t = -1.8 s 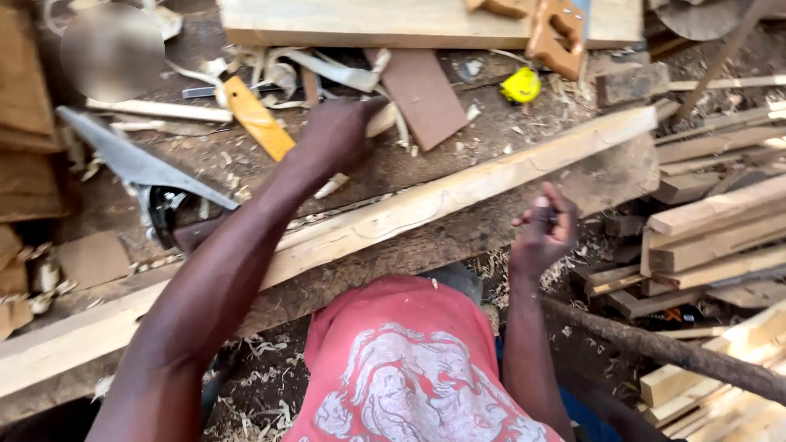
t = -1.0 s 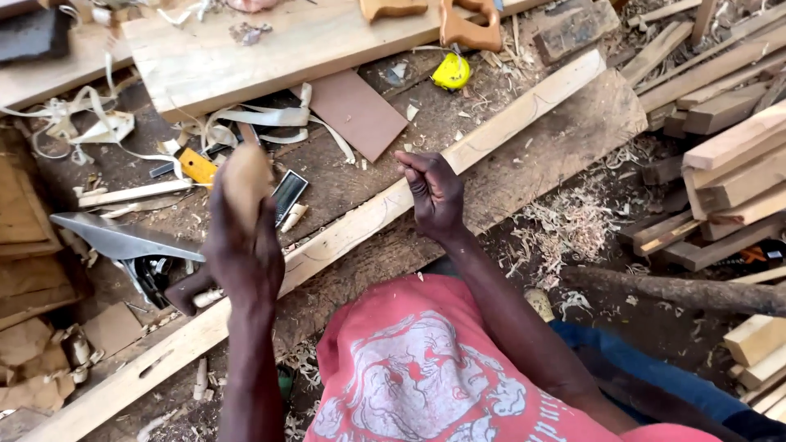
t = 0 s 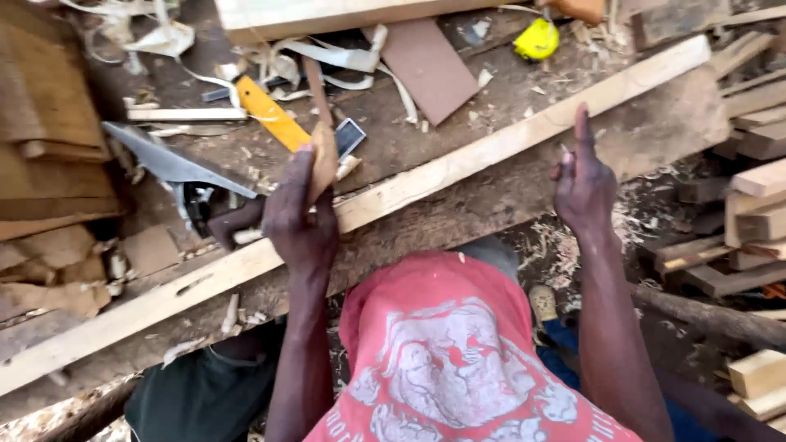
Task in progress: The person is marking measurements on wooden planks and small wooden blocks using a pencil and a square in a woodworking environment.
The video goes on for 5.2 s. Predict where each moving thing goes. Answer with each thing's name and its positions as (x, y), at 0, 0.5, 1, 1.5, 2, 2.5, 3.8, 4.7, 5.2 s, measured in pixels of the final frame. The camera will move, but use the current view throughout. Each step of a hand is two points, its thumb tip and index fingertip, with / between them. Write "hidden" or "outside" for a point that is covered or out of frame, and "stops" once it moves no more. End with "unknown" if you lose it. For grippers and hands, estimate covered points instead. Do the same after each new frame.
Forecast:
small curved wooden block: (322, 160) (317, 156) (304, 168) (224, 182) (52, 355) (164, 338) (179, 307) (220, 322) (229, 313)
long narrow wooden plank: (215, 277) (215, 277) (215, 277) (216, 265) (214, 297) (234, 249) (147, 276) (205, 257) (203, 270)
left hand: (329, 170)/(309, 145) (327, 173)/(305, 146) (319, 181)/(288, 157) (231, 218)/(204, 184) (77, 353)/(1, 364) (146, 353)/(150, 342) (168, 319)/(178, 288) (228, 329)/(221, 323) (247, 332)/(215, 307)
right hand: (566, 155)/(582, 106) (460, 201)/(457, 160) (409, 256)/(395, 234) (379, 209)/(373, 178) (396, 227)/(400, 213) (383, 195)/(378, 154) (314, 241)/(303, 182) (349, 259)/(358, 220) (327, 265)/(340, 235)

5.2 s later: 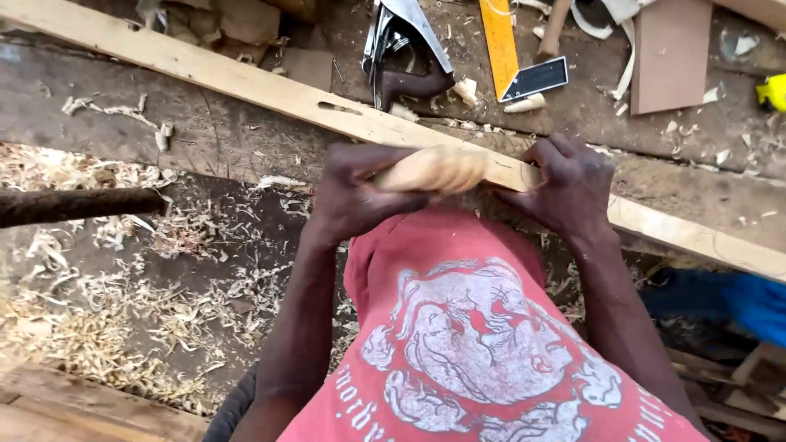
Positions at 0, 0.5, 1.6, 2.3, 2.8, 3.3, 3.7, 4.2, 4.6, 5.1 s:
small curved wooden block: (432, 171) (494, 186) (550, 146) (549, 151) (554, 147) (551, 150) (553, 138) (545, 149) (563, 128) (557, 143)
long narrow wooden plank: (362, 123) (356, 139) (346, 103) (379, 109) (403, 93) (406, 88) (412, 74) (407, 80) (432, 62) (423, 94)
left hand: (432, 199)/(428, 158) (478, 207)/(509, 170) (469, 171)/(460, 100) (500, 145)/(506, 118) (517, 153)/(522, 101) (505, 122)/(533, 102) (518, 106)/(532, 92) (492, 111)/(527, 102) (516, 112)/(533, 105) (524, 143)/(526, 121)
right hand: (488, 185)/(526, 164) (498, 198)/(519, 176) (569, 161)/(586, 141) (578, 163)/(584, 138) (581, 160)/(585, 145) (592, 161)/(582, 138) (609, 157)/(584, 131) (595, 170)/(582, 140) (651, 134)/(627, 132) (625, 168)/(636, 164)

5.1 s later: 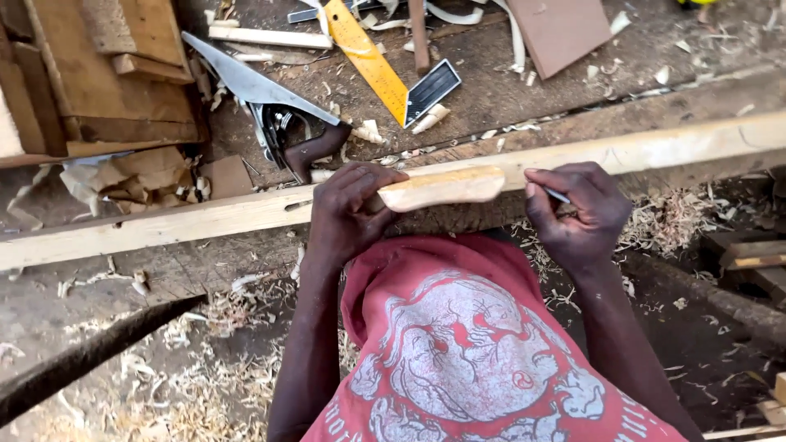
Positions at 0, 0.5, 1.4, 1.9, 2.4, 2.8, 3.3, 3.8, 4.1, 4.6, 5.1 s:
short pencil: (555, 195) (537, 200) hidden hidden hidden hidden (536, 158) (538, 197) (510, 194) (502, 201) (491, 200)
left hand: (411, 201)/(404, 181) (412, 210)/(405, 183) (403, 212)/(384, 173) (395, 209)/(388, 183) (409, 217)/(389, 170) (413, 233)/(376, 165) (411, 213)/(403, 171) (424, 200)/(421, 178) stops
right hand: (526, 178)/(533, 172) (523, 190)/(521, 185) (462, 210)/(476, 164) (473, 191)/(484, 161) (477, 187)/(477, 161) (471, 189)/(475, 164) (516, 184)/(526, 149) (525, 182)/(535, 180) (502, 185)/(511, 182) (487, 192)/(495, 194) (481, 195)/(488, 200)

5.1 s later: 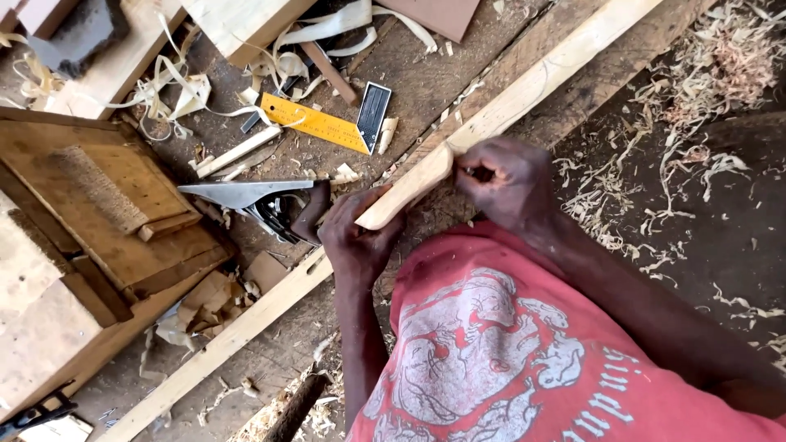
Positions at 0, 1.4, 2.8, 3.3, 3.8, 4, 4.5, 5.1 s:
small curved wooden block: (407, 187) (404, 189) (407, 181) (401, 205) (394, 227) (393, 220) (386, 218) (412, 196)
short pencil: (467, 171) (427, 214) hidden (426, 195) (430, 211) (429, 205) (420, 200) (465, 169)
left hand: (402, 205)/(387, 191) (399, 222)/(378, 200) (402, 216)/(382, 199) (401, 239)/(378, 193) (418, 224)/(419, 178) (426, 221)/(422, 200) (420, 200)/(381, 206) (422, 216)/(433, 193)
right hand: (455, 172)/(464, 172) (419, 218)/(425, 213) (425, 232)/(429, 227) (437, 212)/(438, 205) (437, 225)/(437, 219) (437, 216)/(439, 214) (428, 204)/(431, 208) (468, 179)/(474, 167)

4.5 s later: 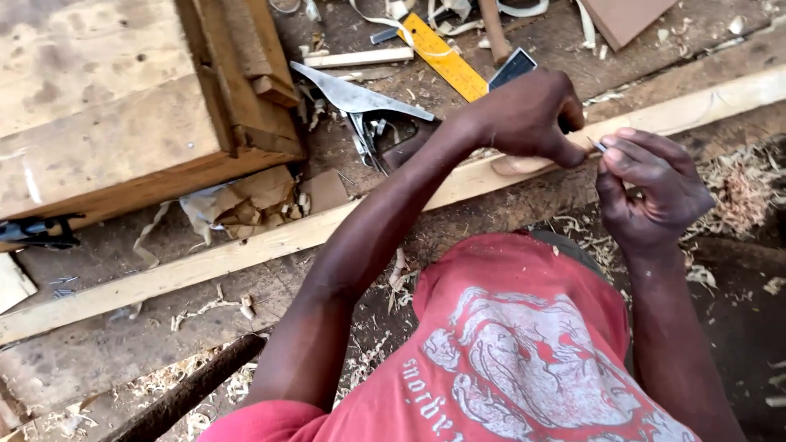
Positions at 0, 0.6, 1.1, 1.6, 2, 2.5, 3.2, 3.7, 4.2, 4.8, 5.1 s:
small curved wooden block: (534, 160) (583, 144) (588, 151) (593, 151) (586, 149) (604, 151) (604, 142) (618, 108) (600, 124) (606, 130) (609, 134)
long narrow wooden plank: (448, 189) (448, 189) (448, 189) (448, 189) (448, 189) (448, 189) (448, 189) (410, 158) (403, 159) (394, 172) (484, 187)
short pencil: (601, 147) (628, 144) (628, 143) (630, 143) (644, 150) (624, 150) (614, 144) (607, 145) (601, 147) (625, 146) (629, 136)
left hand: (577, 155)/(547, 142) (591, 166)/(599, 151) (594, 172)/(601, 143) (619, 171)/(612, 145) (610, 167)/(600, 146) (625, 169)/(611, 137) (628, 156)/(607, 126) (638, 122)/(598, 124) (612, 143)/(591, 128) (610, 154)/(608, 122) (602, 149)/(611, 123)
right hand: (606, 155)/(611, 158) (627, 154)/(636, 146) (627, 150)/(636, 141) (629, 150)/(636, 142) (643, 152)/(643, 150) (619, 155)/(626, 149) (611, 160)/(619, 154) (610, 146)/(617, 137) (599, 158)/(609, 154) (623, 148)/(631, 149) (628, 149)/(636, 150)

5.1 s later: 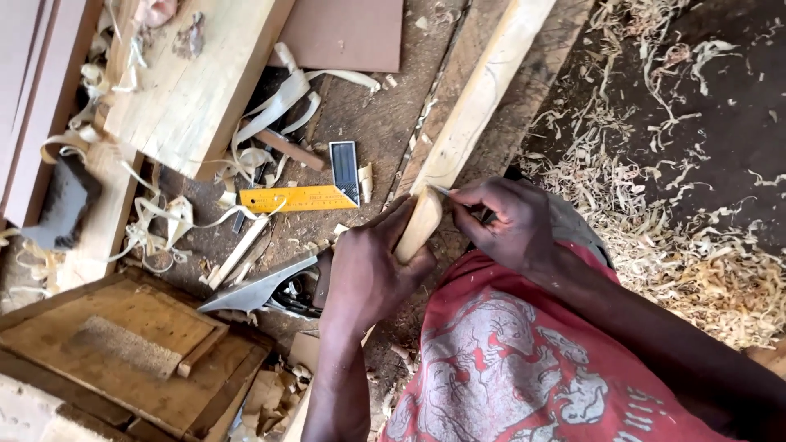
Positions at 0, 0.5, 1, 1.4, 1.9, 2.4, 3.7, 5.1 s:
left hand: (419, 253)/(418, 205) (428, 248)/(426, 198) (425, 247)/(421, 200) (419, 249)/(415, 202) (422, 249)/(418, 201) (430, 250)/(421, 207) (438, 247)/(427, 208) (429, 247)/(417, 205)
right hand: (454, 200)/(457, 200) (453, 196)/(453, 195) (455, 199)/(448, 190) (451, 206)/(451, 198) (450, 218)/(456, 213) (427, 266)/(444, 264) (417, 285)/(426, 282) (394, 299)/(407, 307)

